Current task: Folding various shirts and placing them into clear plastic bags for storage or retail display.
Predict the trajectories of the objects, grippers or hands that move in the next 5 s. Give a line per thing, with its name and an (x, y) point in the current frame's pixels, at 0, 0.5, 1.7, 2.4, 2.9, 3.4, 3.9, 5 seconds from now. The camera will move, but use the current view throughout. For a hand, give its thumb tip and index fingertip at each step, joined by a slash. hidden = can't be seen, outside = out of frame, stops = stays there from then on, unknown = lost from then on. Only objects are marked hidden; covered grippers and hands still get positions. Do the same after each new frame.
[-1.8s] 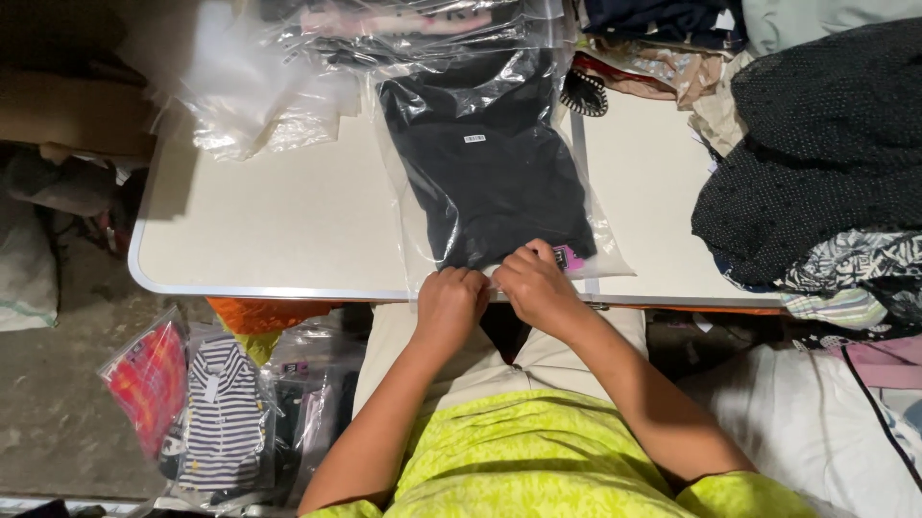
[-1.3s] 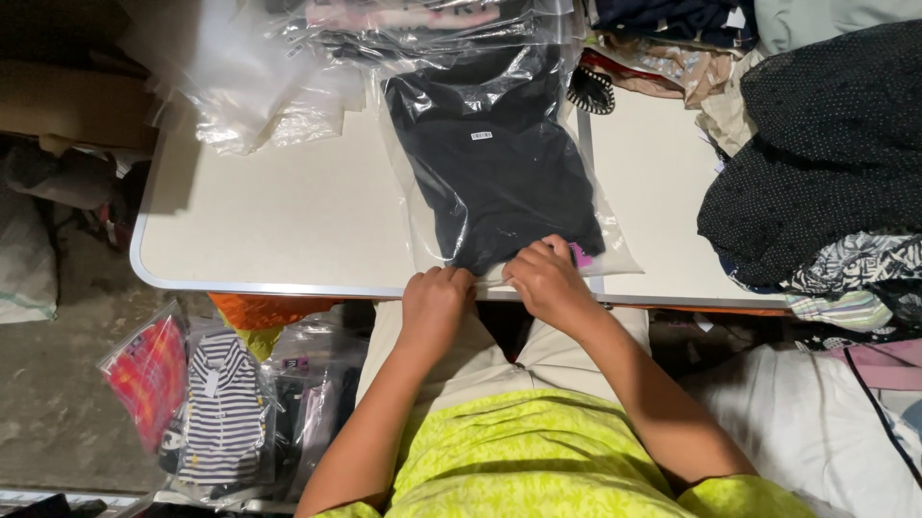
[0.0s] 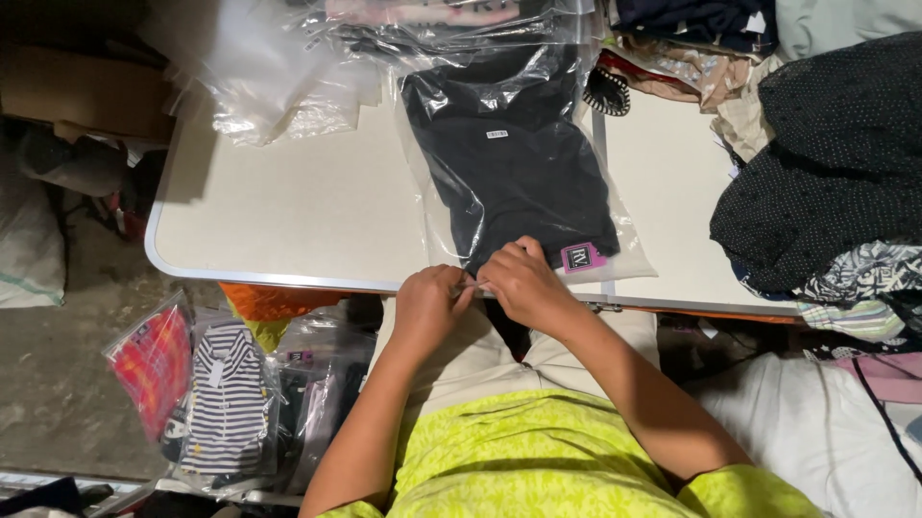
black shirt in clear plastic bag: (514, 164) (515, 167) (523, 171) (526, 186) (524, 198) (550, 238) (570, 249) outside
left hand: (471, 291)/(464, 285) (467, 290)/(460, 285) (454, 293)/(447, 293) (463, 310)/(453, 312) (471, 314)/(457, 315) (559, 338)/(562, 340) (469, 244)/(444, 240) outside
right hand: (488, 286)/(485, 282) (494, 282)/(490, 284) (486, 284)/(481, 285) (557, 294)/(560, 294) (645, 273)/(652, 270) (646, 283)/(656, 266) (638, 296)/(656, 275) outside

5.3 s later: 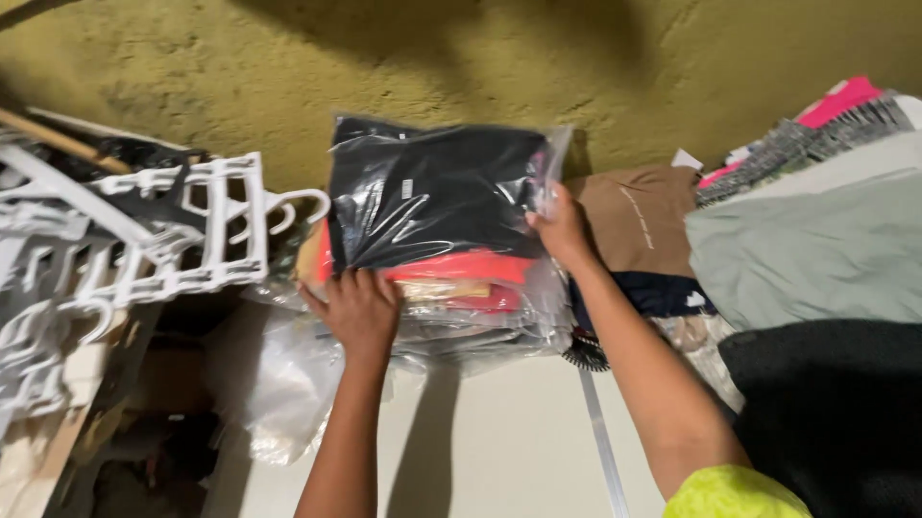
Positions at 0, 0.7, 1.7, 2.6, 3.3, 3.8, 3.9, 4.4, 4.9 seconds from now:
folded brown shirt with white text: (634, 223) (636, 225) (548, 478) outside (554, 496) (584, 486) stops
clear plastic zip bag: hidden hidden hidden hidden hidden hidden hidden (278, 356) (291, 371)
left hand: (379, 275)/(365, 278) (563, 335)/(564, 295) (545, 482)/(527, 456) (378, 467)/(422, 439) (392, 451)/(397, 432) (304, 423)/(278, 412) (303, 423)/(276, 410) (314, 426)/(321, 416) (313, 409)/(318, 404)
right hand: (529, 216)/(547, 184) (577, 263)/(571, 243) (559, 513)/(548, 486) (521, 416)/(521, 393) (590, 401)/(630, 376) (503, 394)/(499, 395) (425, 401)/(420, 395) (315, 389)/(326, 374) (362, 412)/(362, 416)

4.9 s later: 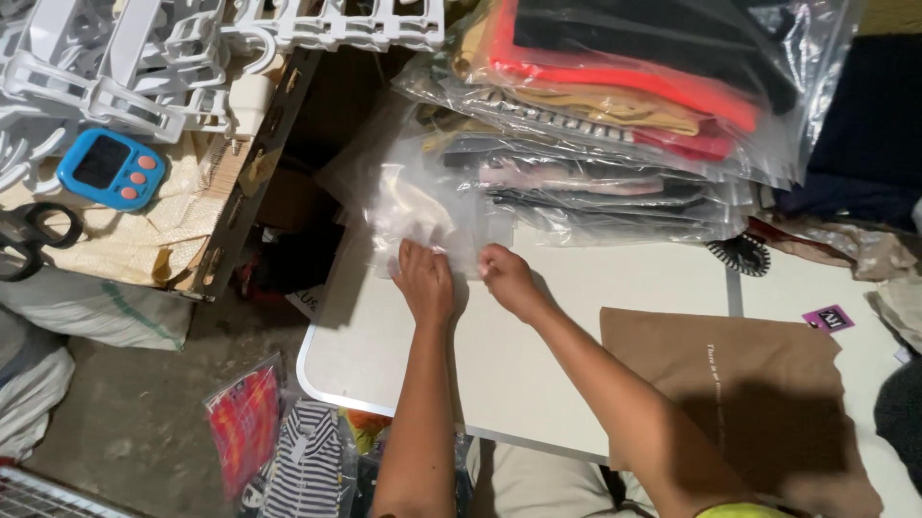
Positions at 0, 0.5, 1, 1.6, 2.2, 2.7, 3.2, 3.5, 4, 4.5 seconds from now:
clear plastic zip bag: (421, 209) (468, 257) (628, 348) (602, 398) (528, 327) (523, 322) (484, 337) (484, 338) (477, 333) (486, 329)
left hand: (438, 251)/(440, 249) (442, 264)/(432, 243) (551, 317)/(545, 279) (493, 298)/(497, 291) (401, 339)/(406, 344) (397, 323)/(370, 318) (603, 364)/(595, 364) (602, 365)/(599, 368) (584, 354)/(586, 359) (568, 349)/(564, 338)
right hand: (482, 268)/(482, 271) (542, 330)/(543, 328) (757, 374)/(750, 374) (763, 405)/(761, 370) (664, 344)/(686, 326) (648, 372)/(654, 373) (614, 395)/(617, 388) (609, 395)/(618, 385) (622, 386)/(623, 369) (633, 360)/(624, 344)

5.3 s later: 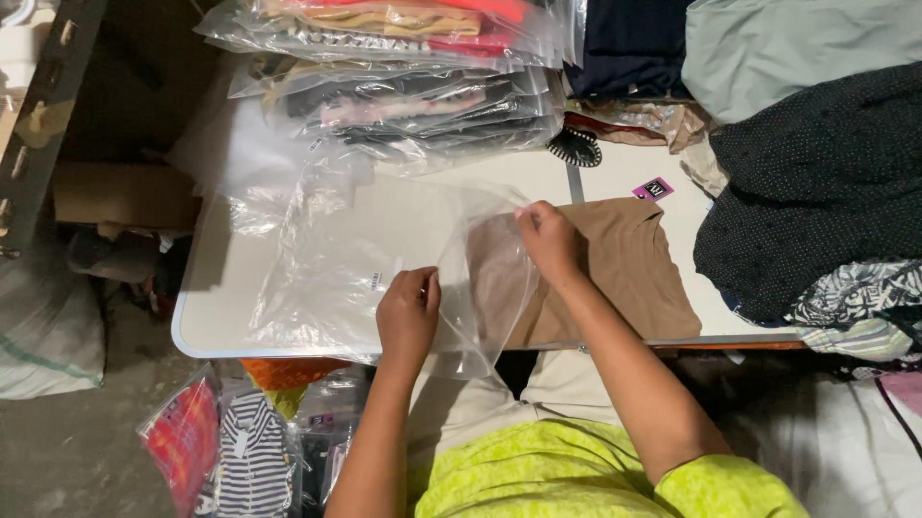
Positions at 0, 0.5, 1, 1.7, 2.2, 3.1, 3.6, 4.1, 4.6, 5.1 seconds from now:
folded brown shirt with white text: (591, 273) (577, 270) (634, 264) (566, 280) (486, 263) (569, 298) (541, 247) (517, 239) (518, 248) (507, 232)
clear plastic zip bag: (392, 266) (354, 248) (393, 263) (394, 255) (398, 256) (518, 247) (526, 249) stops
left hand: (435, 276)/(432, 270) (399, 263)/(397, 258) (500, 271)/(498, 264) (512, 278)/(512, 268) (520, 316)/(524, 294) (518, 348)/(523, 312) (534, 366)/(531, 304) (508, 399)/(533, 329) (491, 405)/(516, 336) (479, 411)/(509, 345)
right hand: (519, 212)/(526, 217) (470, 287)/(484, 262) (660, 258)/(653, 227) (494, 298)/(493, 298) (456, 256)/(446, 241) (531, 286)/(544, 266) (477, 233)/(484, 196) (458, 226)/(445, 194) (494, 240)/(501, 196) (502, 191)/(528, 161)

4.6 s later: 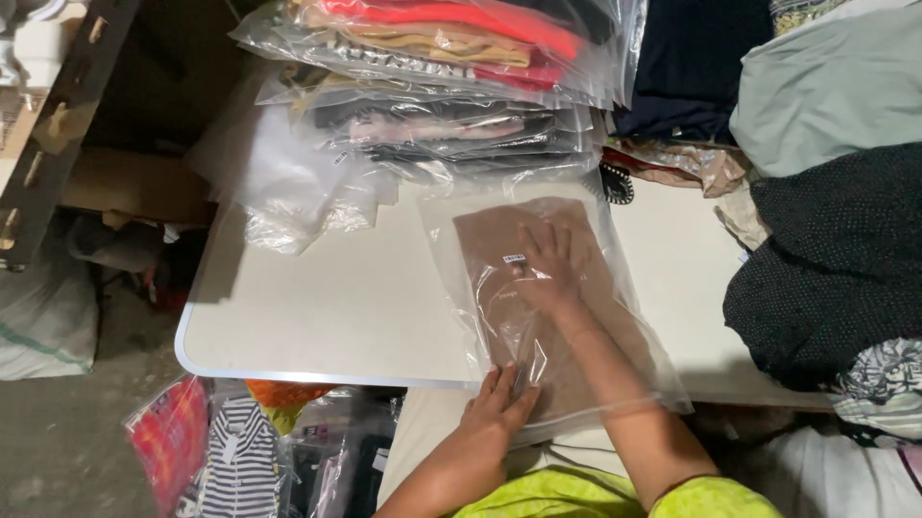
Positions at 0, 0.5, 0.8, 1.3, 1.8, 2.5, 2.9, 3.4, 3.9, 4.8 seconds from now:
folded brown shirt with white text: (547, 299) (536, 281) (544, 287) (548, 284) (556, 288) (546, 294) (549, 295) (538, 246) (527, 239) (522, 250)
clear plastic zip bag: (545, 299) (544, 293) (549, 296) (556, 298) (555, 305) (544, 318) (548, 319) (529, 267) (516, 252) (513, 261)
left hand: (504, 458)/(534, 386) (491, 462)/(526, 392) (485, 458)/(527, 395) (504, 465)/(522, 401) (494, 446)/(508, 387) (509, 278)/(490, 242) (485, 264)/(448, 233) (495, 256)/(461, 214) (528, 329)/(505, 280) (544, 361)/(546, 353)
right hand: (512, 269)/(523, 224) (524, 219)/(554, 191) (548, 208)/(567, 186) (548, 246)/(570, 212) (528, 405)/(526, 346) (553, 241)/(570, 210) (585, 229)/(599, 226) (596, 212)/(629, 185) (582, 287)/(597, 254) (625, 378)/(605, 338)

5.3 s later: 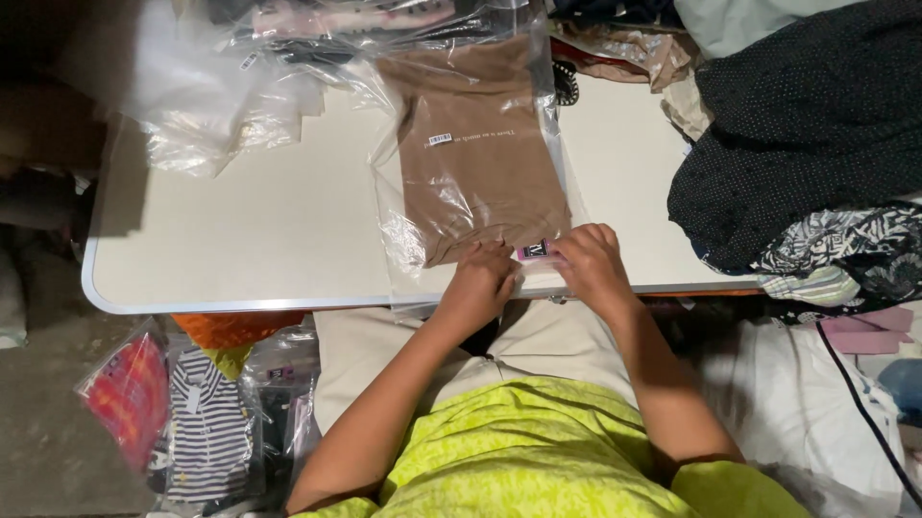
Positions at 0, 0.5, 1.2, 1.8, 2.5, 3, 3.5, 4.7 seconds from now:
left hand: (515, 279)/(516, 269) (530, 300)/(528, 277) (505, 264)/(510, 256) (574, 252)/(565, 245) (585, 253)/(575, 252) (585, 250)/(578, 247) (555, 256)/(554, 256) (560, 260)/(555, 257)
right hand: (559, 265)/(553, 247) (577, 282)/(565, 264) (593, 261)/(591, 255) (595, 251)/(590, 249) (597, 251)/(596, 251) (595, 250)/(597, 251) (586, 250)/(583, 246) (577, 261)/(579, 259)

